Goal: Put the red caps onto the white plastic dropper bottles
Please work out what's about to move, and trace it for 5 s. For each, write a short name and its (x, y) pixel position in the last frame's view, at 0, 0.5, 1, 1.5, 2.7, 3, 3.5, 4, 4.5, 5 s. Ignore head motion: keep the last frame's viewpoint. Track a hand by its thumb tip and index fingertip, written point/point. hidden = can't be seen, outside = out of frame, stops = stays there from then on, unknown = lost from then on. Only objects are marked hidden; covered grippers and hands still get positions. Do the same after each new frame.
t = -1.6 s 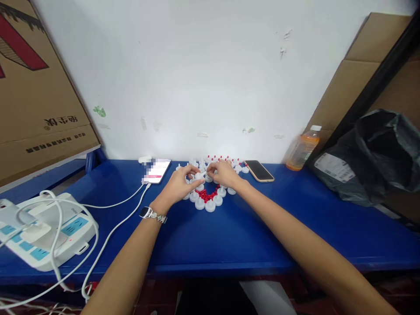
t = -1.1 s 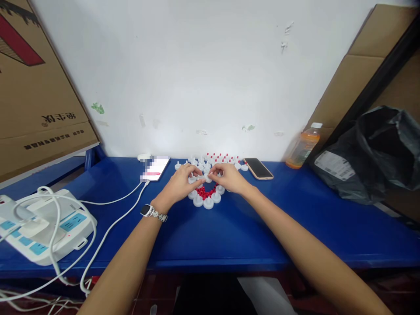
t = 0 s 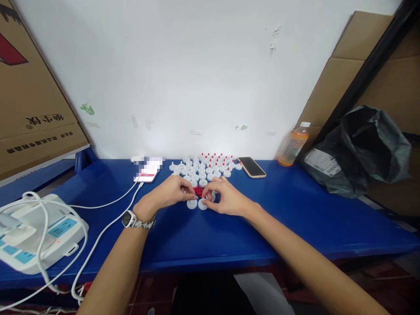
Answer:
white plastic dropper top: hidden hidden (208, 166) (205, 167) (199, 168) (208, 162) hidden hidden hidden hidden
left hand: (199, 198)/(196, 199) (194, 187)/(185, 191) (199, 166)/(192, 173) (207, 174)/(207, 162) (203, 171)/(201, 168) (202, 171)/(199, 166) (203, 174)/(200, 176) (204, 175)/(204, 176) stops
right hand: (204, 203)/(204, 201) (206, 198)/(205, 197) (208, 165)/(210, 163) (209, 158)/(212, 170) (205, 166)/(205, 171) (209, 161)/(211, 161) (209, 168)/(209, 166) (219, 163)/(219, 165) (208, 165)/(210, 167) (217, 162)/(218, 163)

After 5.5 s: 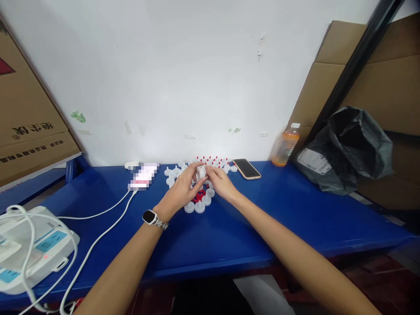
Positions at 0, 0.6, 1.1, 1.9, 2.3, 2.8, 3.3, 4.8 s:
left hand: (205, 179)/(205, 167) (197, 173)/(197, 167) (200, 182)/(197, 174) (203, 182)/(200, 182) (204, 182)/(201, 182) (207, 177)/(205, 165) (205, 169)/(204, 169) (200, 179)/(201, 179)
right hand: (204, 166)/(208, 178) (200, 180)/(204, 185) (208, 169)/(208, 171) (208, 166)/(207, 167) (205, 162)/(206, 162) (206, 164)/(208, 174) (207, 161)/(211, 177) (204, 165)/(203, 166)

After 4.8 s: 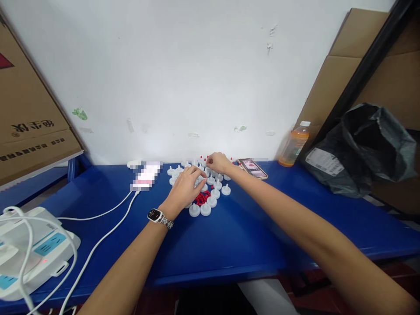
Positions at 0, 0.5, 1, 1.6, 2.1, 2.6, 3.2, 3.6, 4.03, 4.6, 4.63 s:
white plastic dropper top: hidden (204, 161) (209, 172) (192, 169) hidden hidden hidden hidden hidden hidden hidden
white plastic dropper top: hidden hidden hidden hidden (202, 163) (201, 162) (202, 166) (207, 172) (185, 164) hidden hidden
left hand: (206, 179)/(207, 179) (205, 175)/(205, 170) (213, 181)/(215, 167) (196, 169)/(195, 171) (201, 176)/(197, 170) (205, 178)/(202, 179) (204, 177)/(201, 164) (209, 179)/(210, 165) (186, 160)/(194, 173) (220, 182)/(216, 174) (222, 181)/(217, 173)
right hand: (209, 164)/(208, 166) (205, 157)/(206, 159) (213, 166)/(217, 179) (205, 178)/(214, 187) (204, 160)/(204, 162) (203, 158)/(204, 159) (206, 161)/(206, 162) (210, 164)/(215, 176) (217, 162)/(221, 176) (227, 170)/(227, 172) (230, 170)/(230, 171)

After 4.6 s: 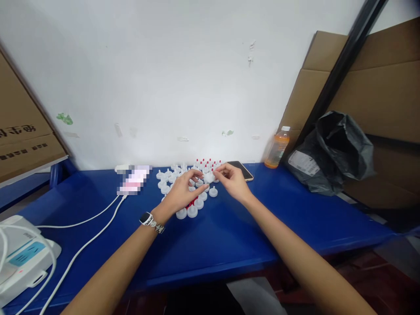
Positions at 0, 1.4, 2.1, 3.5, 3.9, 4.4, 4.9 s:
white plastic dropper top: (209, 177) (197, 174) (196, 176) (197, 174) (183, 168) hidden hidden
left hand: (206, 184)/(203, 177) (202, 179)/(202, 171) (196, 171)/(195, 182) (202, 179)/(200, 172) (186, 168)/(186, 168) (198, 185)/(195, 180) (194, 183)/(193, 183)
right hand: (214, 173)/(215, 174) (202, 166)/(205, 180) (200, 169)/(203, 184) (202, 169)/(205, 184) (193, 181)/(199, 190) (204, 172)/(208, 174) (212, 199)/(211, 198)

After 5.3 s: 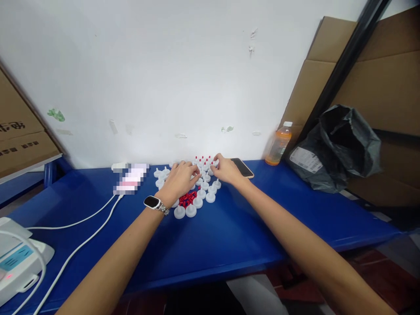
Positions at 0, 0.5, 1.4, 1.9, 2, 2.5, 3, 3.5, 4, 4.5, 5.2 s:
white plastic dropper top: (211, 170) (201, 166) (190, 173) hidden hidden hidden hidden hidden hidden hidden hidden
white plastic dropper top: hidden hidden hidden hidden hidden hidden (196, 172) (194, 167) (192, 171) (183, 173) hidden
left hand: (200, 174)/(198, 177) (203, 174)/(203, 163) (195, 176)/(193, 171) (203, 172)/(201, 173) (204, 172)/(202, 173) (199, 173)/(198, 175) (201, 177)/(202, 166) (197, 168)/(196, 171) (192, 167)/(192, 177) (176, 158)/(182, 166) (198, 176)/(198, 176)
right hand: (212, 167)/(213, 164) (205, 158)/(208, 168) (198, 171)/(197, 176) (219, 167)/(218, 167) (217, 170)/(215, 172) (204, 164)/(207, 163) (199, 167)/(204, 173) (199, 160)/(202, 177) (195, 165)/(198, 182) (192, 176)/(196, 186) (209, 164)/(208, 165)

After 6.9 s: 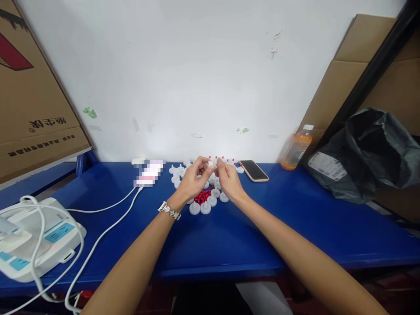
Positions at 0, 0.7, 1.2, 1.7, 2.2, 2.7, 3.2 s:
white plastic dropper top: hidden hidden hidden hidden (212, 166) (213, 167) (198, 169)
left hand: (215, 168)/(213, 167) (210, 174)/(207, 170) (208, 164)/(204, 168) (210, 168)/(206, 172) (214, 171)/(211, 160) (218, 172)/(217, 165) (201, 162)/(199, 173)
right hand: (217, 159)/(220, 177) (213, 165)/(212, 171) (218, 162)/(217, 162) (209, 157)/(211, 158) (214, 161)/(216, 167) (218, 159)/(220, 174) (213, 171)/(220, 181)

